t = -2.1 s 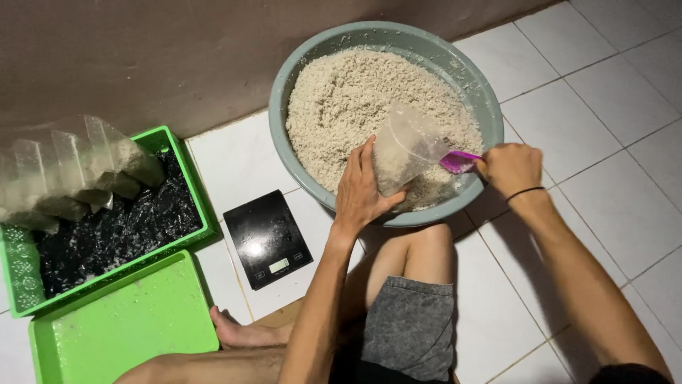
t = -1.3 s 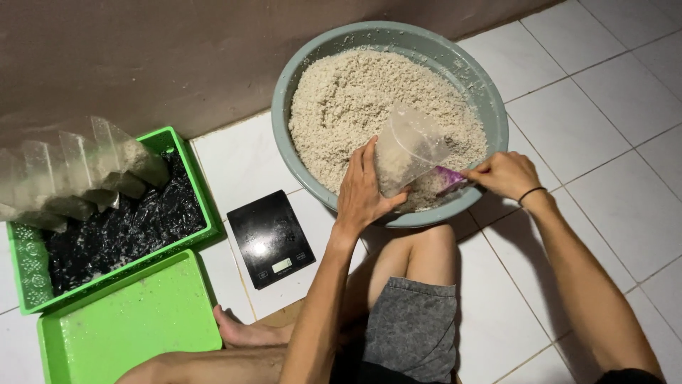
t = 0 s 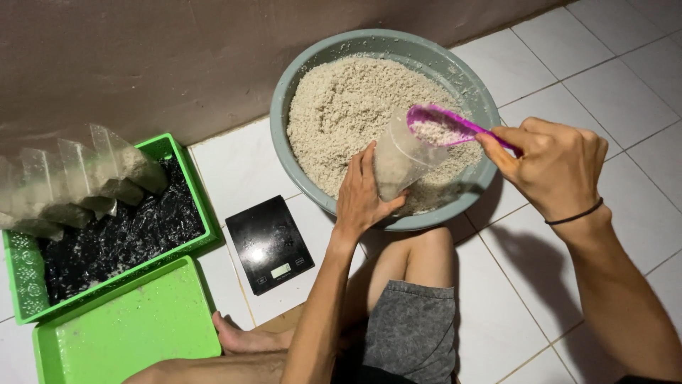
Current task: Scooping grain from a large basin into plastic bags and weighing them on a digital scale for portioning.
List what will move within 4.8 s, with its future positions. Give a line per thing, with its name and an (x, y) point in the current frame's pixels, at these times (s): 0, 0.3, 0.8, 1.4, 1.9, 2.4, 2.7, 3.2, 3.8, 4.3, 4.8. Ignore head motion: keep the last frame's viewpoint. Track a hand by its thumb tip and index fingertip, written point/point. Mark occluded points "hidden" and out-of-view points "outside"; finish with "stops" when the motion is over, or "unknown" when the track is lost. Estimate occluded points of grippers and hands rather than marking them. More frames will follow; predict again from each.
purple plastic scoop: (453, 126) (451, 123) (459, 160) (442, 182) (453, 171) (480, 119) (462, 120) (454, 126) (464, 123) (439, 174) (442, 185)
right hand: (479, 137)/(495, 129) (481, 133)/(498, 132) (480, 164)/(488, 166) (461, 177)/(472, 182) (469, 168)/(479, 179) (517, 119)/(516, 142) (492, 122)/(497, 133) (479, 132)/(496, 142) (494, 128)/(498, 139) (453, 167)/(459, 171) (461, 183)/(469, 187)

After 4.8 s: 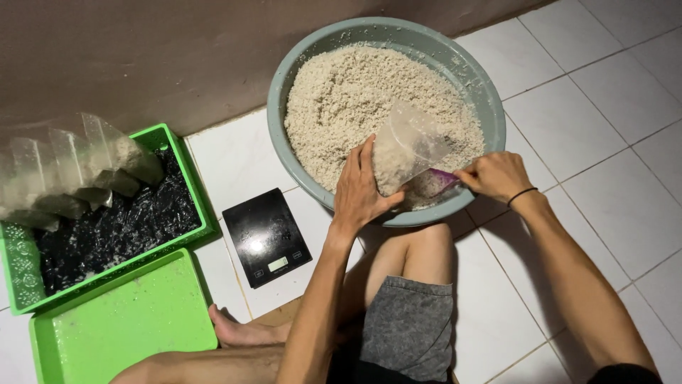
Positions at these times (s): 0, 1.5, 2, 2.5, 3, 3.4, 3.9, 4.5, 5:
purple plastic scoop: (443, 179) (451, 127) (458, 145) (434, 176) (445, 177) (482, 111) (463, 116) (468, 105) (437, 175)
right hand: (462, 178)/(470, 182) (480, 138)/(497, 135) (478, 144)/(487, 144) (450, 170)/(459, 173) (463, 172)/(467, 177) (513, 121)/(513, 121) (495, 122)/(504, 124) (505, 115)/(515, 116) (454, 167)/(466, 169)

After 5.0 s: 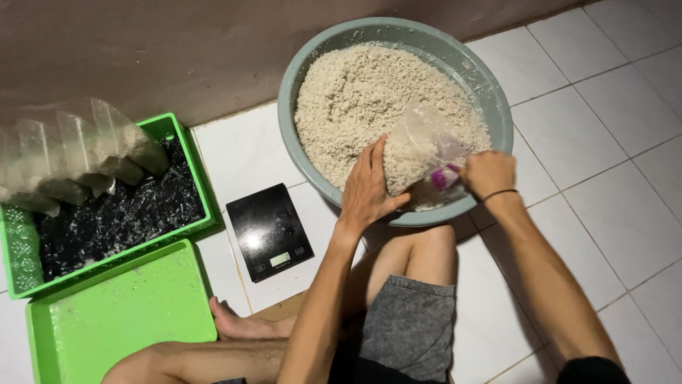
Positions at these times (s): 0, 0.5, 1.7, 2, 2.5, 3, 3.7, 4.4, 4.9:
purple plastic scoop: (443, 177) (444, 183) (474, 123) (499, 104) (448, 174) stops
right hand: (461, 170)/(472, 172) (464, 175)/(467, 179) (502, 133)/(516, 137) (538, 118)/(543, 123) (476, 115)/(471, 111) (415, 108)/(422, 114) (460, 119)/(464, 119) (412, 118)/(414, 119) (444, 132)/(443, 133)

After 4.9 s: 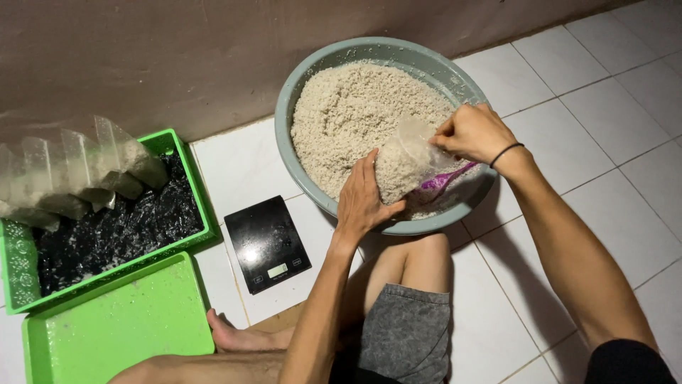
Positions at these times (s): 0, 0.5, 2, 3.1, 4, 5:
right hand: (433, 142)/(432, 143) (452, 119)/(451, 116) (408, 136)/(406, 129) (452, 129)/(447, 119) (437, 155)/(427, 134) (419, 143)/(423, 139)

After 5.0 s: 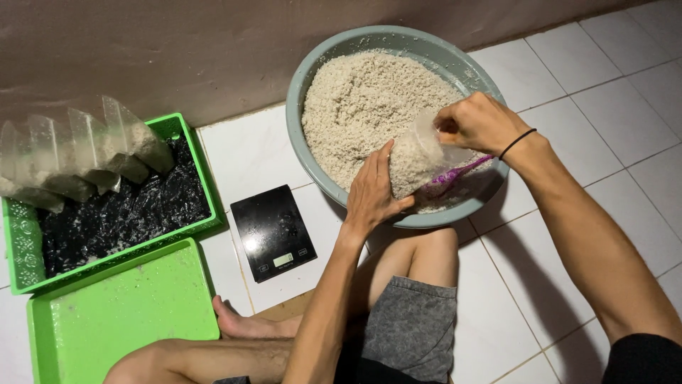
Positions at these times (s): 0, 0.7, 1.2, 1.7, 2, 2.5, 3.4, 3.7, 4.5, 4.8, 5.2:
right hand: (433, 136)/(438, 132) (464, 132)/(455, 127) (473, 123)/(469, 116) (451, 136)/(446, 131) (447, 133)/(443, 131) (470, 144)/(460, 125) (418, 141)/(416, 89) (437, 161)/(427, 111) (489, 122)/(499, 100) (468, 161)/(465, 156) (446, 173)/(452, 157)

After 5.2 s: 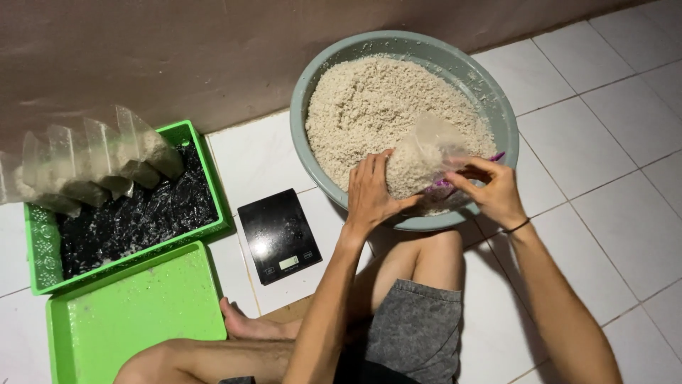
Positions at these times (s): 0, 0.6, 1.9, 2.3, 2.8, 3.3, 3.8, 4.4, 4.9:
clear plastic bag of grain: (420, 158) (410, 164) (407, 168) (405, 168) (407, 167) (410, 162) (397, 159) (407, 148) (387, 139)
left hand: (419, 203)/(392, 153) (367, 143)/(379, 137) (398, 136)/(404, 110) (401, 116)/(403, 115) (381, 149)/(383, 143) (384, 143)/(384, 141) (370, 140)/(367, 143) (386, 150)/(380, 149) (355, 143)/(353, 141)
right hand: (446, 176)/(452, 161) (435, 170)/(439, 170) (434, 175)/(436, 176) (435, 176)/(436, 177) (432, 180)/(436, 175) (440, 158)/(445, 157) (430, 152)/(434, 147) (430, 156)/(434, 156) (415, 141)/(419, 142)

